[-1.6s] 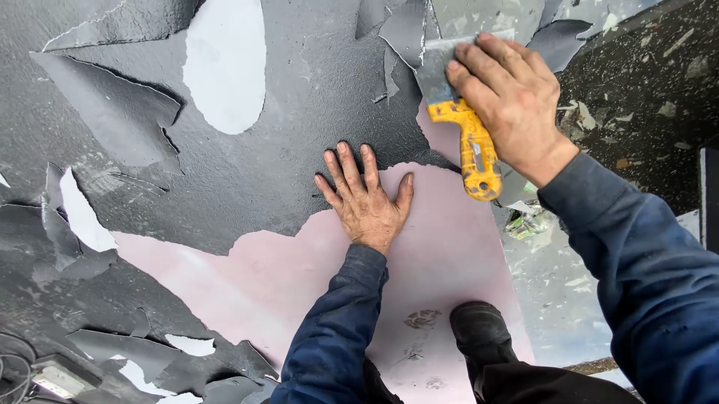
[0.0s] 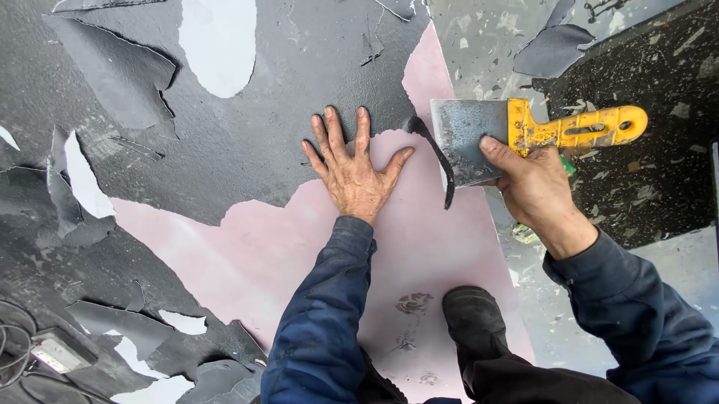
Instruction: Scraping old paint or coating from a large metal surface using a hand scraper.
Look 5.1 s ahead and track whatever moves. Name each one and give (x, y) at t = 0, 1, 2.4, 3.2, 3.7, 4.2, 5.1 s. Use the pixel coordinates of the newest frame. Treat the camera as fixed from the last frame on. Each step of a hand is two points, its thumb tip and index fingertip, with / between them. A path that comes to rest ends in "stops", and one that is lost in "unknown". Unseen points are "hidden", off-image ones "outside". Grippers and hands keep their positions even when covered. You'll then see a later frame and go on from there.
scraper with yellow handle: (522, 129) (495, 251) (398, 170) (363, 146) (348, 41) outside (429, 43)
left hand: (413, 152)/(364, 108) (291, 5)/(283, 10) (372, 157)/(382, 159) (310, 124)/(341, 123) (278, 44)/(302, 47) (352, 99)/(366, 102) (395, 5)/(403, 28)
right hand: (491, 141)/(485, 128) (472, 258)/(478, 241) (398, 153)/(380, 143) (371, 120)/(331, 95) (359, 30)/(332, 28) outside (433, 47)/(413, 15)

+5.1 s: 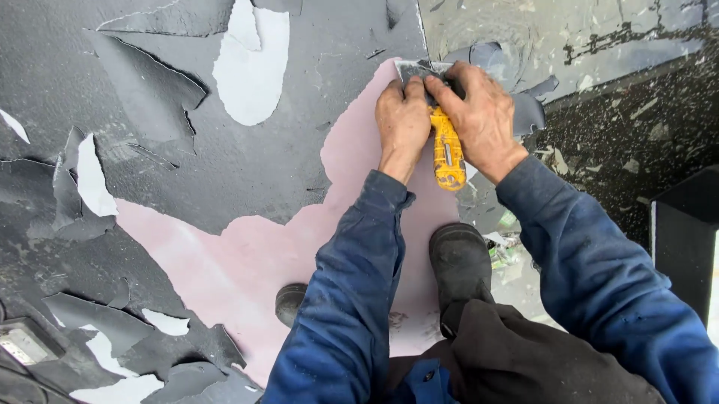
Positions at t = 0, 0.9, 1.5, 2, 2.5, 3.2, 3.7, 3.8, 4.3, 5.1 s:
scraper with yellow handle: (438, 112) (437, 103) outside (419, 148) (374, 38) (354, 141) (358, 243) (356, 240) (319, 218) (320, 267)
left hand: (414, 77)/(417, 92) (409, 66)/(413, 68) outside (378, 139)/(396, 146) (317, 41)/(338, 54) (318, 128)/(335, 134) (332, 224)/(345, 224) (328, 220)/(343, 221) (290, 198)/(303, 193) (231, 334)/(245, 331)
right hand: (441, 118)/(430, 92) (446, 82)/(437, 68) outside (423, 131)/(411, 118) (381, 22)/(377, 11) (354, 133)/(329, 112) (352, 233)/(331, 221) (349, 228)/(331, 219) (318, 203)/(313, 197) (323, 256)/(306, 246)

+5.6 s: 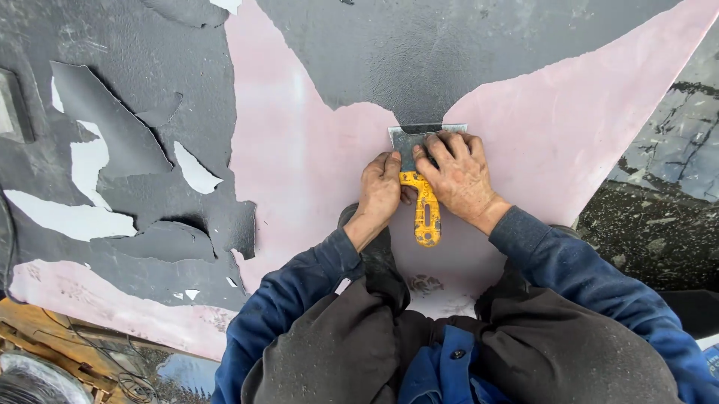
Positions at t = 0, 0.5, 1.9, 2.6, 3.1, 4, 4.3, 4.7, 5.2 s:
scraper with yellow handle: (420, 181) (417, 165) (490, 51) (435, 155) (428, 132) (390, 161) (381, 139) (359, 122) (347, 89)
large curled gray paint sheet: hidden hidden hidden hidden hidden hidden hidden (348, 72) (354, 37)
left hand: (396, 152)/(409, 161) (395, 136)/(407, 146) (362, 98)/(384, 110) (423, 119)/(435, 130) (414, 92)/(421, 110) (370, 134)/(382, 147) (357, 107)/(371, 119) (338, 85)/(354, 93) (331, 56)/(342, 61)
right hand: (426, 168)/(419, 150) (420, 143)/(415, 135) (486, 40)/(481, 31) (446, 139)/(432, 113) (431, 120)/(425, 92) (403, 150)/(381, 126) (388, 125)/(373, 108) (366, 113)/(362, 103) (357, 76)/(354, 68)

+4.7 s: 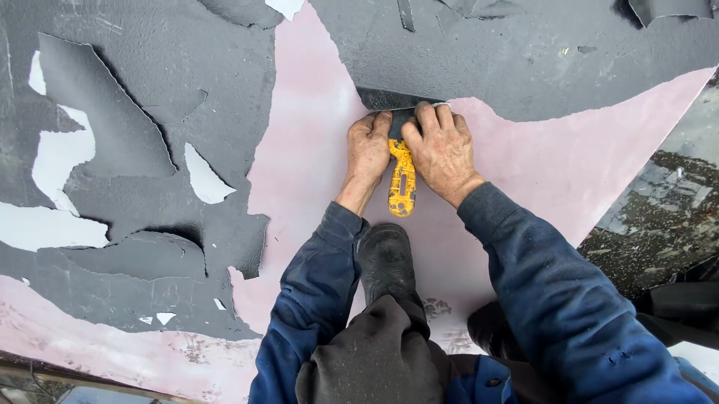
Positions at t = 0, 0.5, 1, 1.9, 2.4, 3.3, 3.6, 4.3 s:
scraper with yellow handle: (402, 148) (394, 116) (405, 86) (384, 51) (381, 24) outside outside outside
large curled gray paint sheet: (399, 99) (411, 67) (419, 29) outside outside outside outside outside
left hand: (385, 110)/(397, 119) (382, 81)/(389, 88) (388, 51)/(391, 55) (349, 4)/(360, 25) outside/(356, 2) outside outside outside
right hand: (413, 141)/(412, 131) (408, 105)/(409, 97) (415, 75)/(417, 72) (409, 30)/(408, 20) (415, 2)/outside outside/(387, 9) outside outside

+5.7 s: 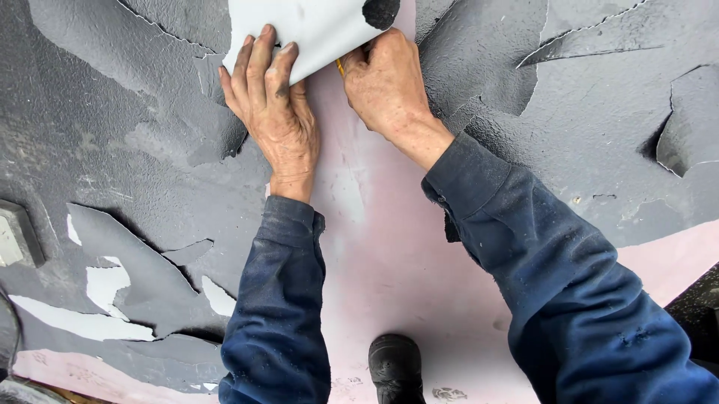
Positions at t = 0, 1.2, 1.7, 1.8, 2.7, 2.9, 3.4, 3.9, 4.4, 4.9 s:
scraper with yellow handle: (340, 65) outside outside outside (446, 21) (540, 247) (530, 285) (496, 290) (449, 318) (570, 240)
large curled gray paint sheet: (309, 31) (249, 57) (277, 40) (270, 36) outside outside (20, 224) (157, 288) stops
left hand: (303, 72)/(292, 46) (239, 93)/(208, 79) (251, 83)/(229, 59) (253, 83)/(226, 59) (255, 73)/(214, 52) (219, 75)/(227, 74) (36, 308)/(58, 277) (371, 295)/(349, 268) (374, 351)/(346, 335) (350, 217)/(290, 191)
right hand: (346, 40)/(353, 56) outside outside outside (470, 63)/(485, 45) (556, 268)/(560, 255) (544, 308)/(553, 283) (514, 312)/(515, 274) (476, 338)/(461, 307) (593, 268)/(582, 238)

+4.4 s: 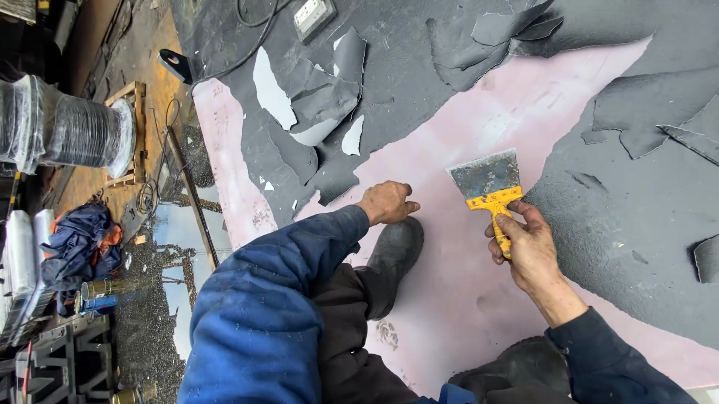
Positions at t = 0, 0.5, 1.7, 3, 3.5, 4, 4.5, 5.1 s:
scraper with yellow handle: (494, 200) (603, 222) (515, 77) (498, 68) (498, 53) (490, 26) (481, 91) (450, 96)
triangular pale gray paint sheet: hidden (504, 37) outside outside outside outside outside hidden
broad gray paint sheet: hidden hidden hidden (505, 32) (487, 6) outside outside hidden
small gray paint flap: hidden hidden hidden hidden hidden (433, 54) (433, 54) (414, 60)
left hand: (417, 208)/(407, 193) (492, 124)/(481, 85) outside (490, 54)/(486, 53) (470, 1)/(464, 8) outside (395, 27)/(393, 41) (409, 97)/(405, 97)
right hand: (500, 218)/(502, 208) (603, 240)/(609, 233) (521, 81)/(527, 86) (499, 77)/(504, 74) (500, 61)/(506, 57) (493, 37)/(498, 37) (487, 97)/(494, 96) (455, 103)/(459, 100)

